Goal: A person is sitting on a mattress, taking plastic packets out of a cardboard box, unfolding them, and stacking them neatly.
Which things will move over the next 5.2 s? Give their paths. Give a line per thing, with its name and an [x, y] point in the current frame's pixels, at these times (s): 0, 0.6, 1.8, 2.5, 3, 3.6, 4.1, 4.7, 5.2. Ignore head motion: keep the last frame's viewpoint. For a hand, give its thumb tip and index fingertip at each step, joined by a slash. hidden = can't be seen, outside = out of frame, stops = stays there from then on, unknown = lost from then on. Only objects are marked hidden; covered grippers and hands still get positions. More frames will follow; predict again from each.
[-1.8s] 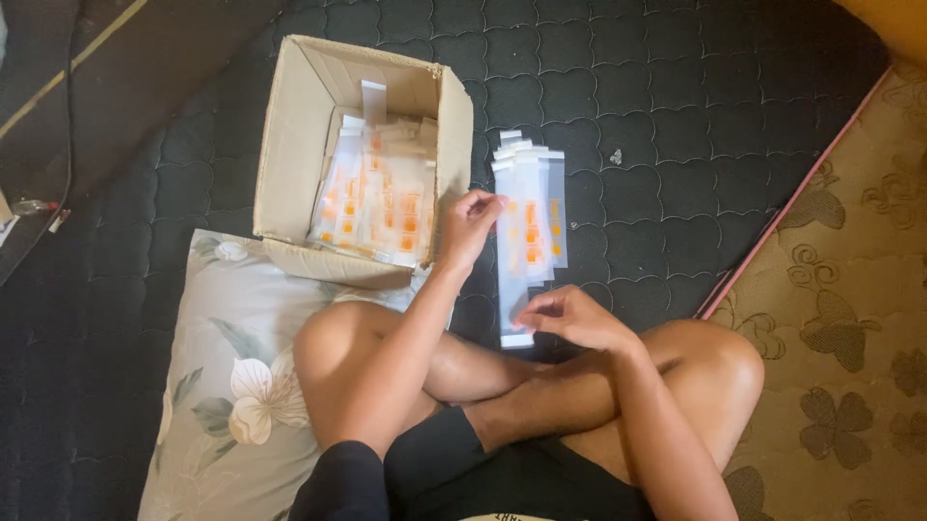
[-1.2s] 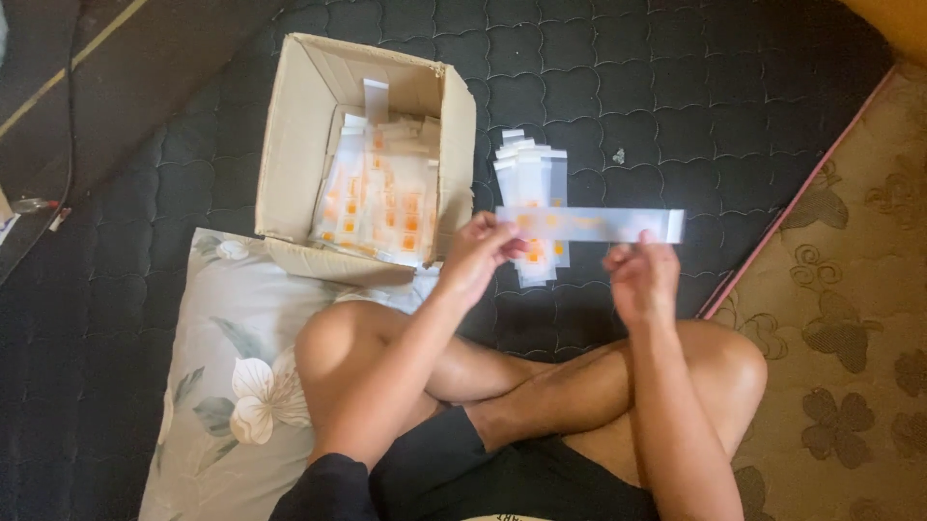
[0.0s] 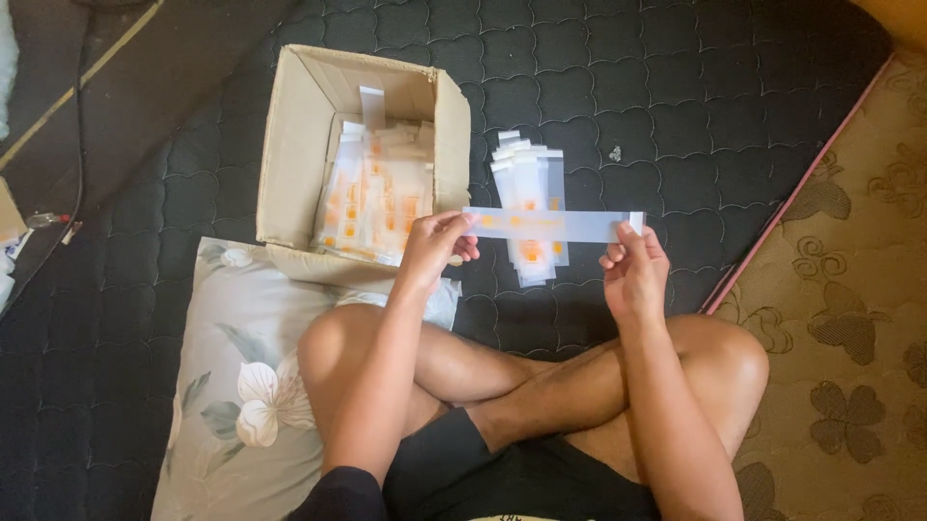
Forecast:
clear plastic packet with orange print: [553, 224] [554, 225] [544, 280] [524, 251] [520, 254] [518, 257] [514, 220] [589, 256] [554, 232]
left hand: [471, 217]/[478, 224] [471, 217]/[477, 223] [534, 256]/[537, 256] [510, 202]/[510, 207] [509, 205]/[509, 209] [510, 208]/[510, 211] [463, 198]/[461, 201] [539, 266]/[538, 267] [486, 236]/[486, 228]
right hand: [623, 226]/[626, 228] [623, 228]/[626, 228] [543, 258]/[554, 237] [521, 316]/[520, 291] [519, 327]/[514, 294] [517, 328]/[508, 291] [570, 266]/[574, 258] [549, 263]/[552, 242] [594, 237]/[602, 240]

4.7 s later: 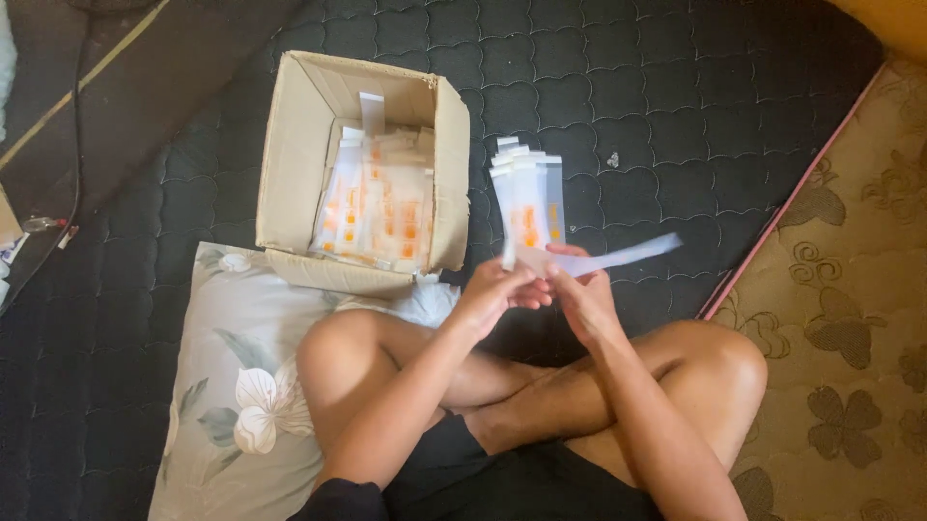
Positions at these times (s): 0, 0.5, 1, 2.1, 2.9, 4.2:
clear plastic packet with orange print: [587, 262] [552, 238] [538, 231] [538, 233] [550, 285] [522, 274]
left hand: [537, 272]/[536, 273] [485, 242]/[484, 234] [470, 229]/[470, 229] [471, 231]/[471, 226] [537, 271]/[536, 267] [512, 220]/[510, 221]
right hand: [548, 268]/[550, 248] [592, 243]/[600, 245] [618, 239]/[619, 237] [599, 243]/[606, 240] [553, 259]/[561, 244] [529, 327]/[526, 318]

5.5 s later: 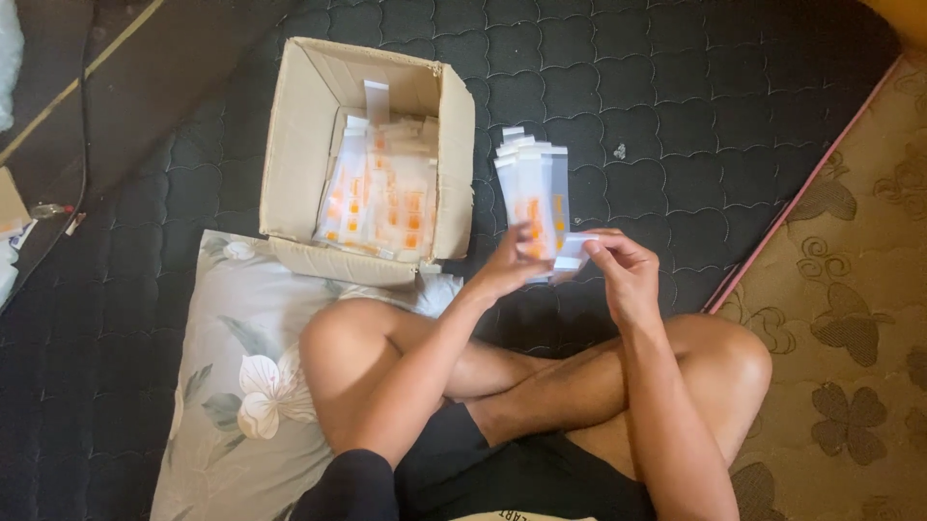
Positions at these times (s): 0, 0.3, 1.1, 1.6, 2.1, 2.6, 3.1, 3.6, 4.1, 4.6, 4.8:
clear plastic packet with orange print: [572, 252] [560, 256] [519, 251] [516, 251] [514, 232] [509, 217] stops
clear plastic packet with orange print: hidden hidden hidden hidden hidden hidden hidden hidden hidden [386, 186] [355, 163]
left hand: [557, 266]/[531, 225] [547, 245]/[547, 226] [514, 204]/[511, 205] [514, 205]/[510, 207] [502, 194]/[497, 197] [506, 190]/[501, 190] [539, 204]/[531, 188] [351, 169]/[358, 169] [370, 216]/[373, 215] [363, 202]/[364, 202] [335, 148]/[342, 164]
right hand: [586, 244]/[583, 240] [595, 231]/[566, 233] [529, 308]/[521, 314] [525, 320]/[516, 327] [527, 286]/[532, 295] [523, 277]/[524, 269] [526, 273]/[528, 255] [382, 233]/[378, 221] [382, 215]/[395, 203] [391, 194]/[394, 198] [371, 173]/[369, 169]

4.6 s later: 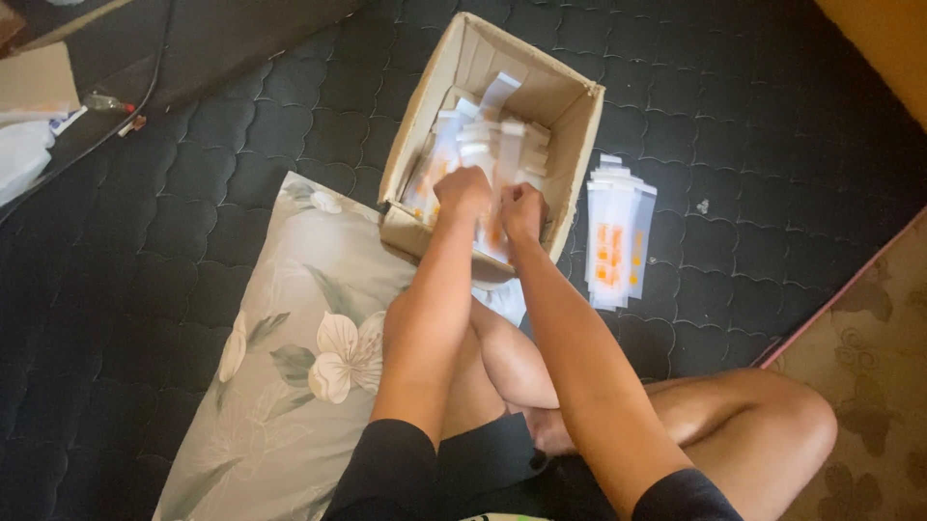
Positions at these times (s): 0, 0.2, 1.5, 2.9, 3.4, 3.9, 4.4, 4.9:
clear plastic packet with orange print: [504, 181] [509, 152] [640, 283] [668, 270] [673, 277] [671, 325] [662, 298] [639, 312]
left hand: [480, 191]/[474, 190] [512, 133]/[500, 150] [627, 264]/[628, 262] [612, 242]/[600, 251] [620, 256]/[615, 259] [664, 321]/[667, 299] [663, 270]/[663, 269] [642, 246]/[639, 246]
right hand: [507, 190]/[507, 195] [516, 167]/[509, 161] [659, 303]/[655, 296] [736, 293]/[734, 291] [733, 299]/[739, 292] [695, 294]/[706, 280] [657, 302]/[671, 274] [637, 354]/[628, 334]

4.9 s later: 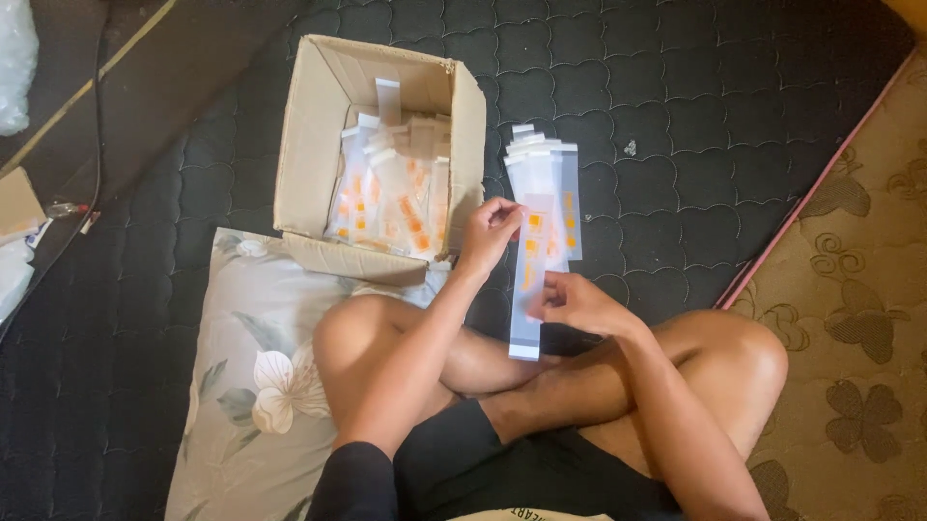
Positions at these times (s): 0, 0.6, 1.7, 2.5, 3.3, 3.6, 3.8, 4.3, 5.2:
clear plastic packet with orange print: [530, 276] [530, 279] [567, 223] [597, 243] [567, 221] [568, 222] [568, 222] [571, 219] [548, 270]
left hand: [524, 211]/[524, 212] [520, 214]/[520, 217] [494, 218]/[489, 212] [534, 248]/[537, 250] [481, 219]/[485, 218] [482, 220]/[486, 219] [482, 219]/[485, 219] [482, 224]/[485, 218] [536, 248]/[532, 250]
right hand: [530, 317]/[518, 300] [530, 322]/[520, 308] [616, 231]/[615, 227] [556, 240]/[561, 244] [618, 223]/[623, 221] [619, 223]/[623, 222] [618, 222]/[623, 222] [616, 225]/[622, 222] [543, 262]/[550, 244]

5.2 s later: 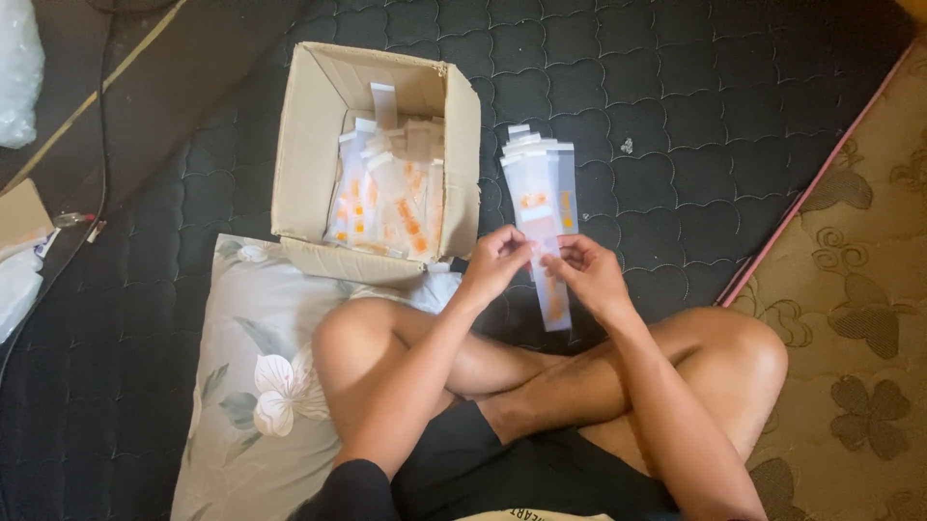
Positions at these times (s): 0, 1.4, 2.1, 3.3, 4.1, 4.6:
clear plastic packet with orange print: [547, 269] [529, 237] [527, 225] [530, 265] stops
left hand: [535, 248]/[532, 250] [522, 196]/[519, 195] [514, 193]/[512, 197] [535, 220]/[532, 221] [516, 203]/[516, 208] [517, 204]/[517, 209]
right hand: [543, 262]/[549, 243] [519, 310]/[513, 293] [534, 288]/[535, 277] [552, 240]/[540, 241] [536, 304]/[526, 312] [536, 305]/[526, 314]

